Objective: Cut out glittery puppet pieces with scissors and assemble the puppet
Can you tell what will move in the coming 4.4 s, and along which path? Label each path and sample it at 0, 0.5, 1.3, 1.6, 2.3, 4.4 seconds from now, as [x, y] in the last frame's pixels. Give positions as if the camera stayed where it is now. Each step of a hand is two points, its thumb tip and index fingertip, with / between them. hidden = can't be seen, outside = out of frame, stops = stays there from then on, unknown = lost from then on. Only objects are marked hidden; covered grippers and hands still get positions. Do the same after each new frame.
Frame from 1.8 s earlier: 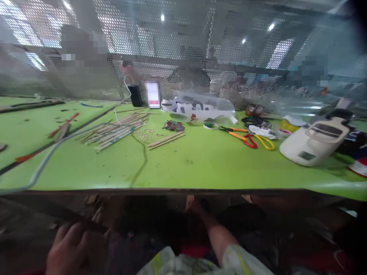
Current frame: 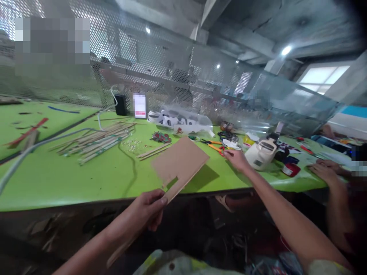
brown notched cardboard sheet: [181, 163] [179, 138] [190, 152] [190, 152] [192, 150] [187, 153]
red and yellow scissors: [224, 150] [224, 150] [228, 151] [232, 141] [210, 175] [225, 171]
left hand: [174, 197]/[167, 208] [174, 154]/[170, 158] [174, 164]/[173, 168] [175, 163]/[173, 168] [176, 163]/[174, 167] [152, 194]/[162, 186]
right hand: [221, 150]/[221, 152] [214, 144]/[214, 142] [225, 151]/[227, 150] [225, 142]/[224, 144] [208, 182]/[203, 183] [195, 149]/[197, 144]

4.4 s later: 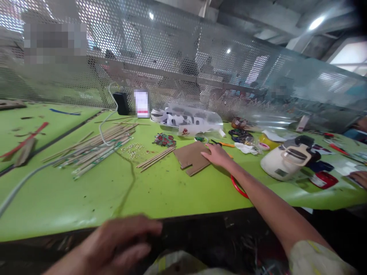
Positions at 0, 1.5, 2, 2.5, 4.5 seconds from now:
cream water bottle with dark lid: [287, 159] [287, 159] [284, 158] hidden [223, 115]
left hand: [150, 224]/[163, 211] [177, 182]/[176, 162] [177, 180]/[178, 166] [175, 168]/[180, 155] [180, 187]/[184, 167]
right hand: [203, 153]/[205, 146] [297, 163]/[301, 159] [275, 155]/[302, 151] unknown

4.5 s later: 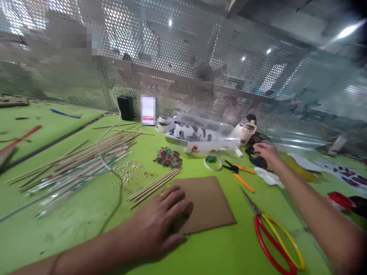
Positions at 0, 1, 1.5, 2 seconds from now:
small bunch of wooden sticks: [155, 187] [160, 183] [146, 171] [133, 173]
left hand: [184, 238]/[192, 205] [154, 179]/[153, 183] [131, 174]/[136, 178] [134, 171]/[127, 174]

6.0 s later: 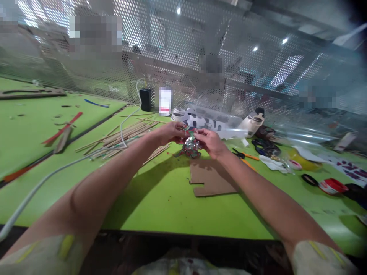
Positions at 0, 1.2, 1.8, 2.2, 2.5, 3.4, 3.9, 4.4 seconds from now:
red and yellow scissors: [269, 192] [269, 192] [269, 192] [269, 192] [269, 192] [269, 192] [267, 193] [279, 184]
glittery red and green puppet piece: [191, 142] [211, 175] [211, 180] [213, 178] stops
left hand: [191, 137]/[191, 135] [210, 168]/[208, 162] [198, 174]/[203, 174] [199, 172]/[197, 174] [200, 173]/[200, 174] [212, 193]/[207, 192] [214, 190]/[210, 191] [209, 182]/[214, 189]
right hand: [191, 134]/[195, 136] [215, 172]/[214, 167] [216, 178]/[212, 172] [219, 174]/[218, 172] [218, 174]/[218, 172] [266, 187]/[263, 184] [273, 203]/[264, 187] [273, 198]/[262, 179]

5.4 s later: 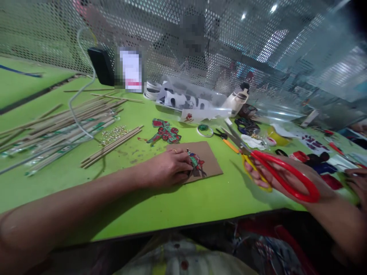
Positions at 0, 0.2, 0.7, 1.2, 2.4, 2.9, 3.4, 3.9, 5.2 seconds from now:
red and yellow scissors: [275, 171] [278, 171] [284, 165] [254, 163] [223, 156] [223, 157] stops

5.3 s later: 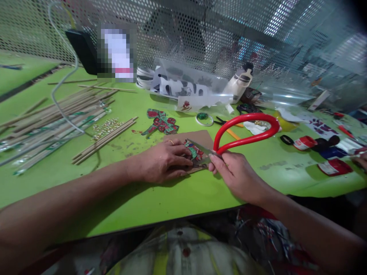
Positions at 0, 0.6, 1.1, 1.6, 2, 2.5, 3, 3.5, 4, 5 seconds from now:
red and yellow scissors: [222, 148] [216, 145] [222, 146] [228, 150] [228, 150] [219, 148] [215, 148] [218, 152] [226, 153] [220, 142]
glittery red and green puppet piece: [194, 153] [191, 154] [192, 152] [192, 151] [192, 152] [191, 153] [191, 153] [191, 153] [193, 154] [187, 157]
left hand: [188, 173]/[194, 170] [193, 195]/[187, 205] [195, 193]/[197, 170] [195, 191]/[196, 170] [195, 193]/[195, 171] [193, 201]/[195, 192] [187, 195]/[196, 185] [195, 197]/[198, 175] [184, 154]/[188, 152] [174, 151]/[177, 152]
right hand: [211, 157]/[212, 171] [206, 154]/[214, 168] [206, 153]/[216, 168] [210, 155]/[217, 171] [210, 155]/[216, 171] [203, 155]/[216, 166] [201, 156]/[208, 167] [202, 160]/[208, 169] [209, 161]/[219, 173] [205, 151]/[213, 166]

